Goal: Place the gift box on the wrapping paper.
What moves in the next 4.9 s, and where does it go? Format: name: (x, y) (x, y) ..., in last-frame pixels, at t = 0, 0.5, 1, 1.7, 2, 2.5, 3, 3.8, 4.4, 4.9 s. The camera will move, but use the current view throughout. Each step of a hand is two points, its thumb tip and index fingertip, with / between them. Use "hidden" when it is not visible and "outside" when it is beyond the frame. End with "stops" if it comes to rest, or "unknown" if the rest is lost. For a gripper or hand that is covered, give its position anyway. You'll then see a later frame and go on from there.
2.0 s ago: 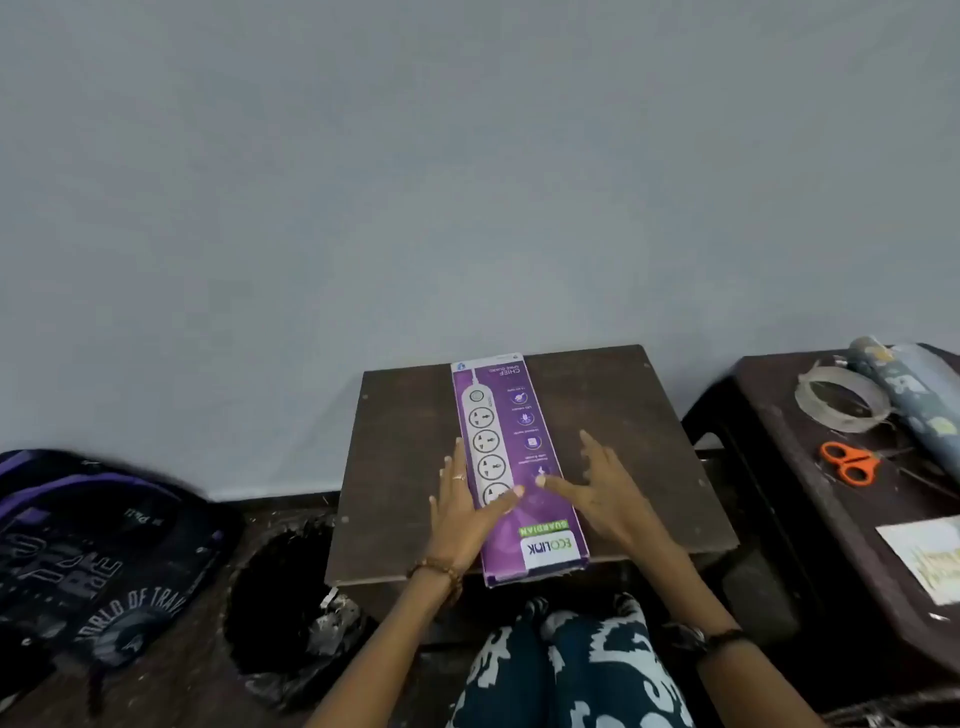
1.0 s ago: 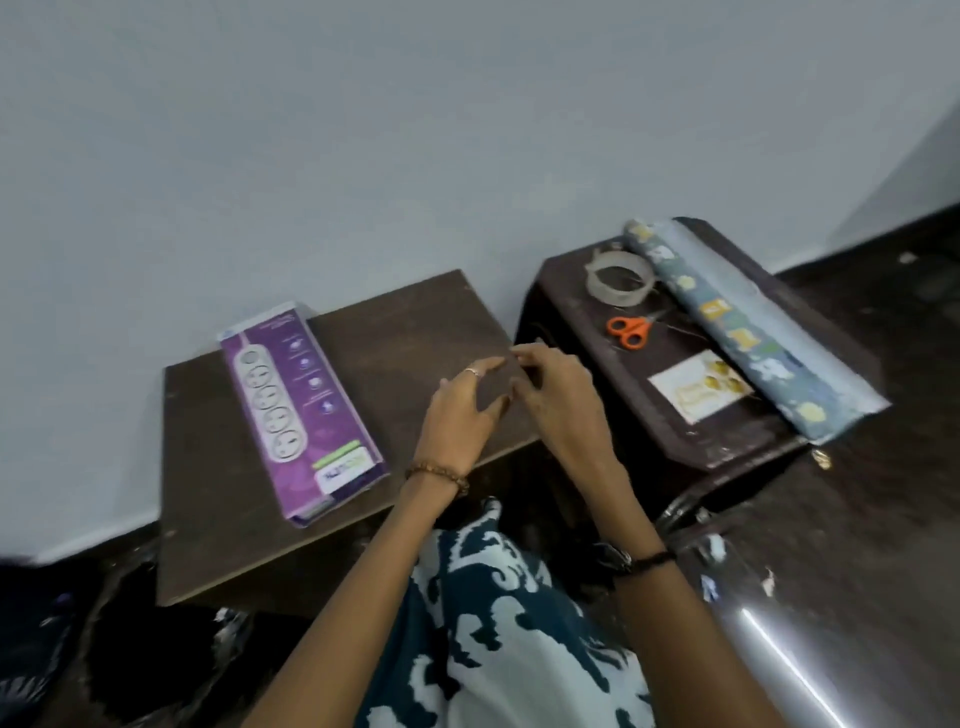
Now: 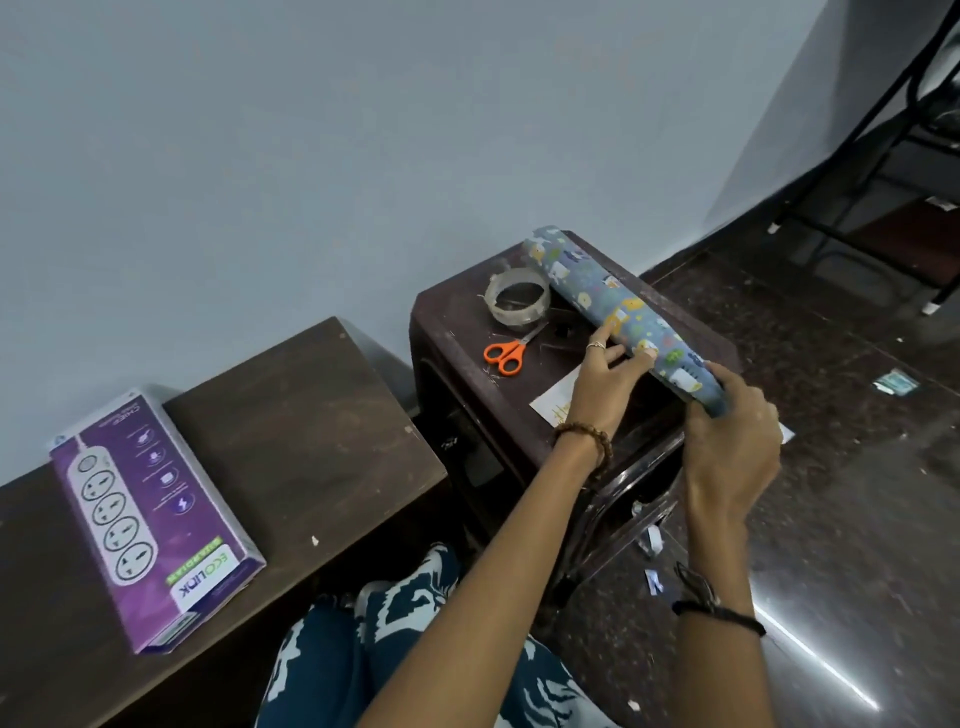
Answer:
purple power strip box: (153, 518) (153, 518) (153, 518) (153, 518) (153, 518) (153, 518) (153, 518) (148, 509) (73, 458) (320, 448)
blue patterned wrapping paper: (630, 320) (627, 322) (611, 324) (621, 343) (646, 326) (633, 303) (391, 400) (309, 458) (262, 473) (262, 478)
clear tape roll: (518, 296) (518, 296) (484, 300) (471, 300) (478, 296) (473, 308) stops
left hand: (656, 352)/(616, 321) (528, 326)/(510, 284) (489, 325)/(500, 316) (485, 329)/(492, 298) (488, 322)/(513, 282) (483, 332)/(502, 278) (302, 359)/(333, 352) (248, 503)/(184, 475) (204, 488)/(48, 447) (260, 494)/(270, 449)
right hand: (703, 405)/(715, 356) (708, 406)/(723, 362) (699, 371)/(696, 356) (539, 306)/(558, 288) (581, 283)/(575, 290) (598, 259)/(594, 271) (293, 381)/(291, 349) (250, 533)/(265, 473) (218, 482)/(207, 503) (357, 462)/(355, 477)

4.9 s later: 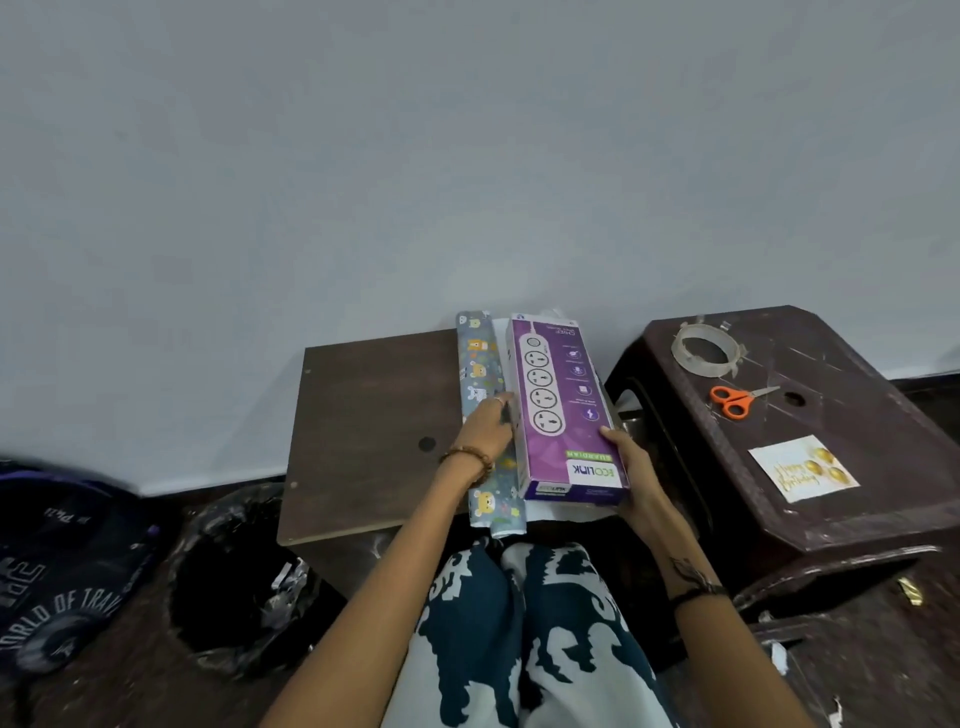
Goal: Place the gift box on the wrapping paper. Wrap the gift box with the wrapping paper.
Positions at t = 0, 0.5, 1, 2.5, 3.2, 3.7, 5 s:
purple power strip box: (564, 408) (569, 416) (510, 415) (441, 427) (457, 394) stops
blue patterned wrapping paper: (507, 413) (505, 422) (483, 440) (445, 466) (462, 442) stops
left hand: (504, 424)/(514, 394) (446, 421)/(430, 415) (475, 493)/(446, 440) (541, 502)/(523, 516) (540, 485)/(533, 483) (469, 474)/(471, 452) (493, 455)/(477, 418)
right hand: (593, 431)/(582, 443) (598, 433)/(586, 444) (542, 413)/(548, 435) (518, 450)/(494, 416) (524, 444)/(508, 413) (530, 420)/(503, 395) (491, 314)/(494, 320)

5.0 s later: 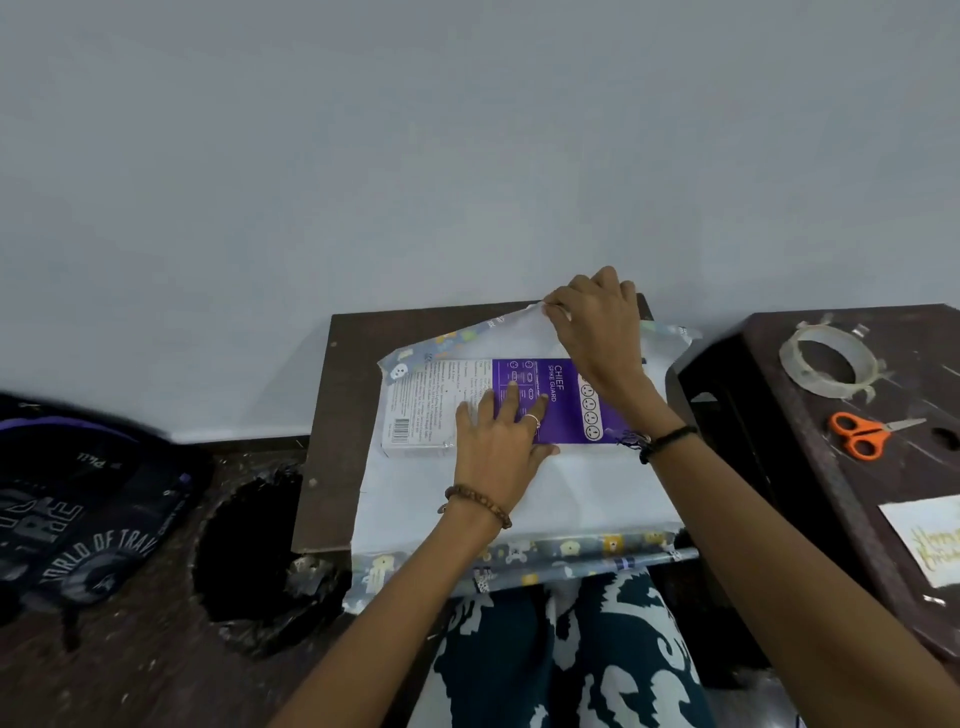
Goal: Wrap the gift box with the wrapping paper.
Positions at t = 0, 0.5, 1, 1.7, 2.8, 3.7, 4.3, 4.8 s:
purple power strip box: (502, 401) (513, 448) (521, 401) (521, 401) (533, 393) (529, 410) (516, 390) (503, 406)
blue patterned wrapping paper: (518, 458) (522, 488) (522, 464) (528, 462) (531, 459) (530, 466) (521, 433) (520, 445)
left hand: (544, 471)/(526, 422) (521, 485)/(522, 468) (438, 437)/(370, 413) (438, 440)/(387, 411) (548, 346)/(544, 297) (549, 397)/(541, 342) (528, 376)/(519, 343) (483, 415)/(463, 377)
right hand: (556, 298)/(559, 306) (538, 435)/(541, 428) (542, 388)/(558, 363) (634, 437)/(671, 410) (569, 434)/(577, 404) (561, 442)/(562, 406) (549, 419)/(550, 386) (519, 390)/(511, 359)

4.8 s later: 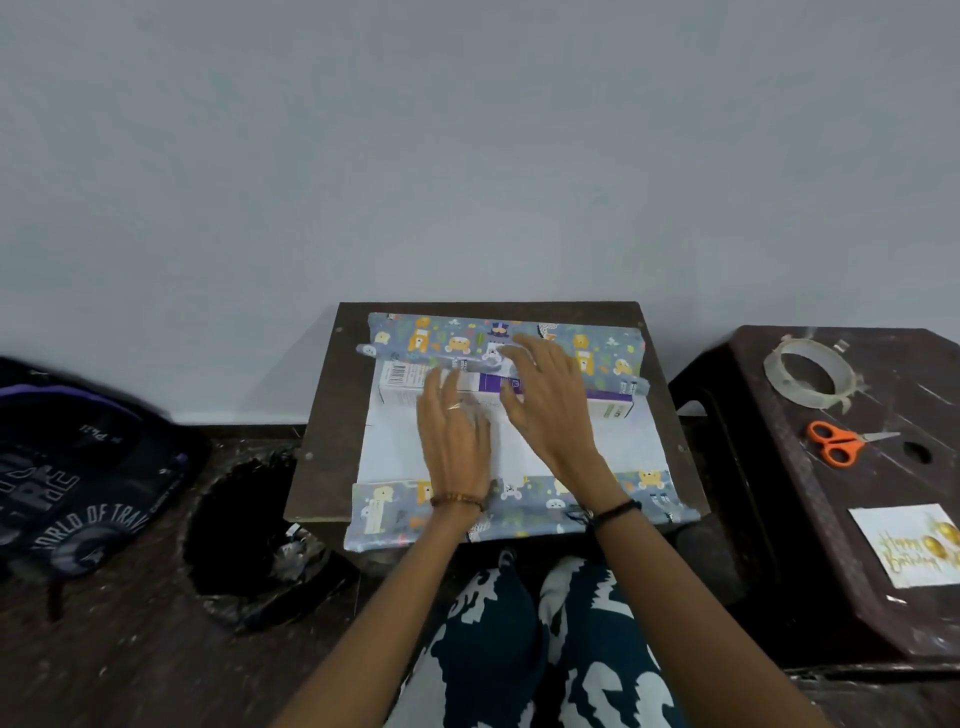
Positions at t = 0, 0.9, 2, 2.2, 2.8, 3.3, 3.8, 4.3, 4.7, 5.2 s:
left hand: (477, 401)/(460, 363) (447, 418)/(376, 395) (444, 424)/(374, 418) (448, 433)/(378, 419) (454, 444)/(385, 417) (454, 443)/(390, 420) (453, 444)/(397, 427) (453, 444)/(396, 426) (455, 443)/(415, 414) (453, 441)/(418, 420)
right hand: (513, 379)/(507, 349) (522, 408)/(510, 375) (516, 409)/(507, 379) (516, 399)/(505, 366) (545, 418)/(508, 363) (545, 409)/(506, 365) (539, 403)/(502, 364) (540, 402)/(501, 363) (529, 399)/(499, 361) (489, 398)/(506, 379)

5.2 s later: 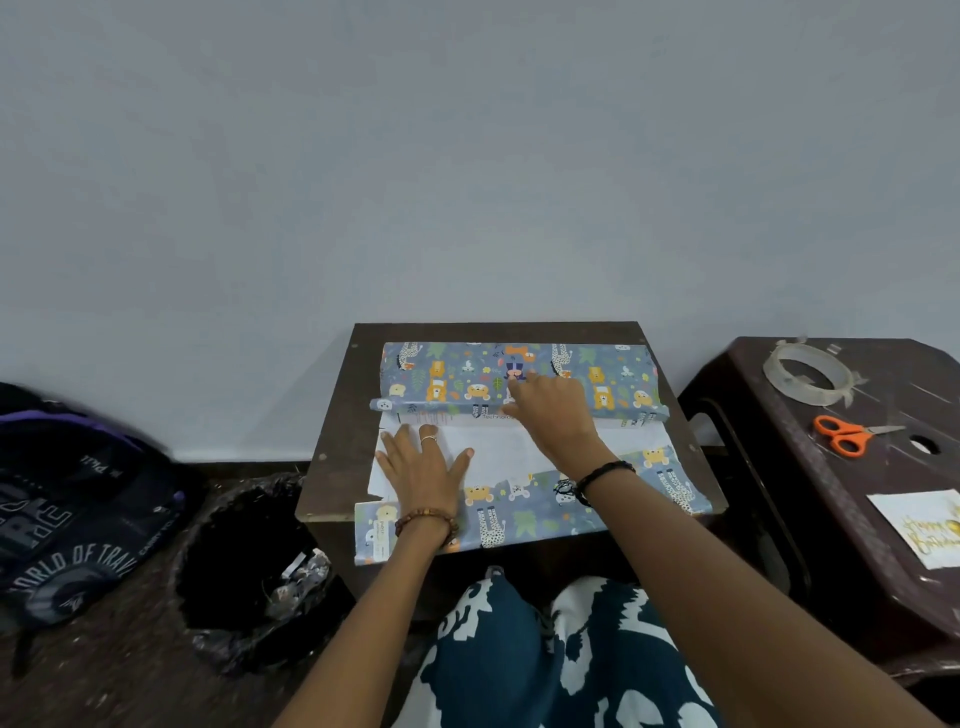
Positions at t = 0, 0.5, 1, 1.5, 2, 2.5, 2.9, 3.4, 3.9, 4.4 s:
blue patterned wrapping paper: (521, 441) (523, 445) (523, 448) (521, 442) (519, 440) (516, 441) (503, 441) (470, 444) (443, 453) (443, 453)
clear tape roll: (810, 374) (810, 374) (810, 374) (810, 374) (810, 374) (810, 374) (810, 374) (810, 374) (805, 369) (690, 378)
left hand: (464, 443)/(429, 426) (466, 445)/(401, 427) (465, 450)/(411, 437) (492, 420)/(480, 359) (471, 408)/(488, 386) (476, 411)/(509, 370) (475, 410)/(509, 367) (618, 392)/(619, 368) (750, 405)/(772, 365) (627, 409)/(626, 389)
right hand: (500, 397)/(516, 382) (532, 462)/(532, 431) (504, 407)/(519, 386) (530, 450)/(538, 431) (542, 415)/(544, 391) (579, 417)/(576, 382) (605, 430)/(604, 383) (659, 409)/(653, 379) (807, 394)/(809, 374) (695, 390)/(688, 371)

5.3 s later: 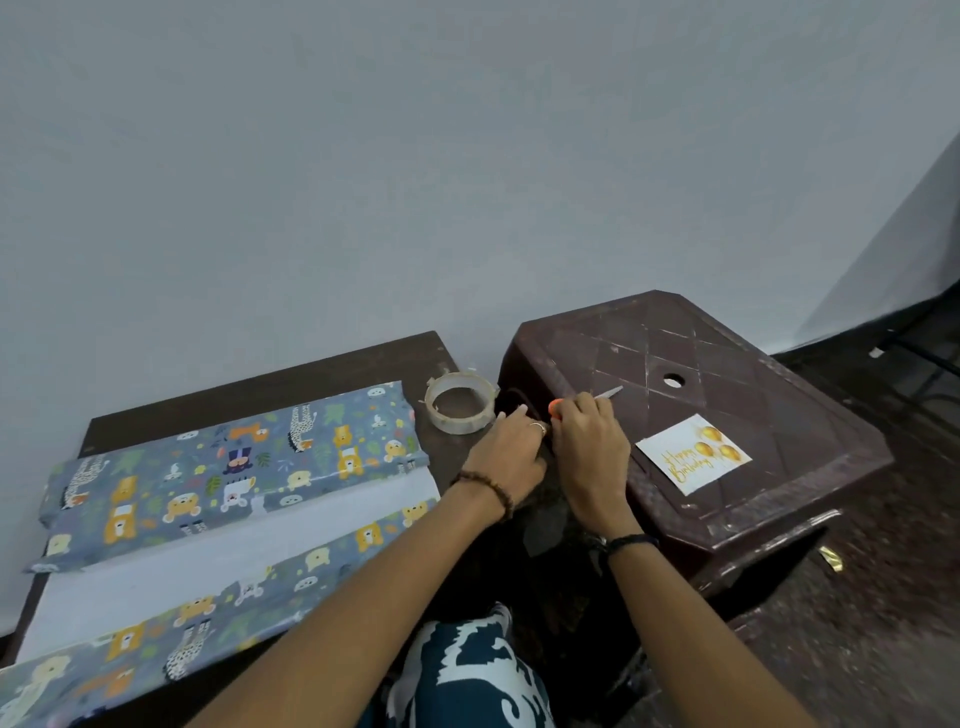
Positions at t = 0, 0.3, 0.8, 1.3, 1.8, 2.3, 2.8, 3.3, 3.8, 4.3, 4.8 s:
blue patterned wrapping paper: (233, 540) (233, 540) (257, 528) (280, 530) (280, 529) (283, 525) stops
orange-handled scissors: (582, 402) (492, 439) (475, 472) (449, 497) stops
left hand: (534, 448)/(544, 426) (453, 444)/(463, 434) (278, 562)/(297, 545) (272, 573)/(285, 525) (271, 574)/(285, 529) (270, 574)/(285, 525) (272, 574)/(286, 525) (275, 570)/(287, 529) (235, 588)/(229, 521) (256, 575)/(246, 530) (254, 577)/(244, 535)
right hand: (560, 432)/(559, 426) (470, 472)/(473, 472) (404, 494)/(407, 507) (285, 488)/(225, 457) (293, 497)/(229, 457) (298, 491)/(236, 458) (292, 492)/(233, 458) (286, 481)/(229, 457) (335, 498)/(359, 482) (344, 516)/(360, 498) (352, 520)/(363, 506)

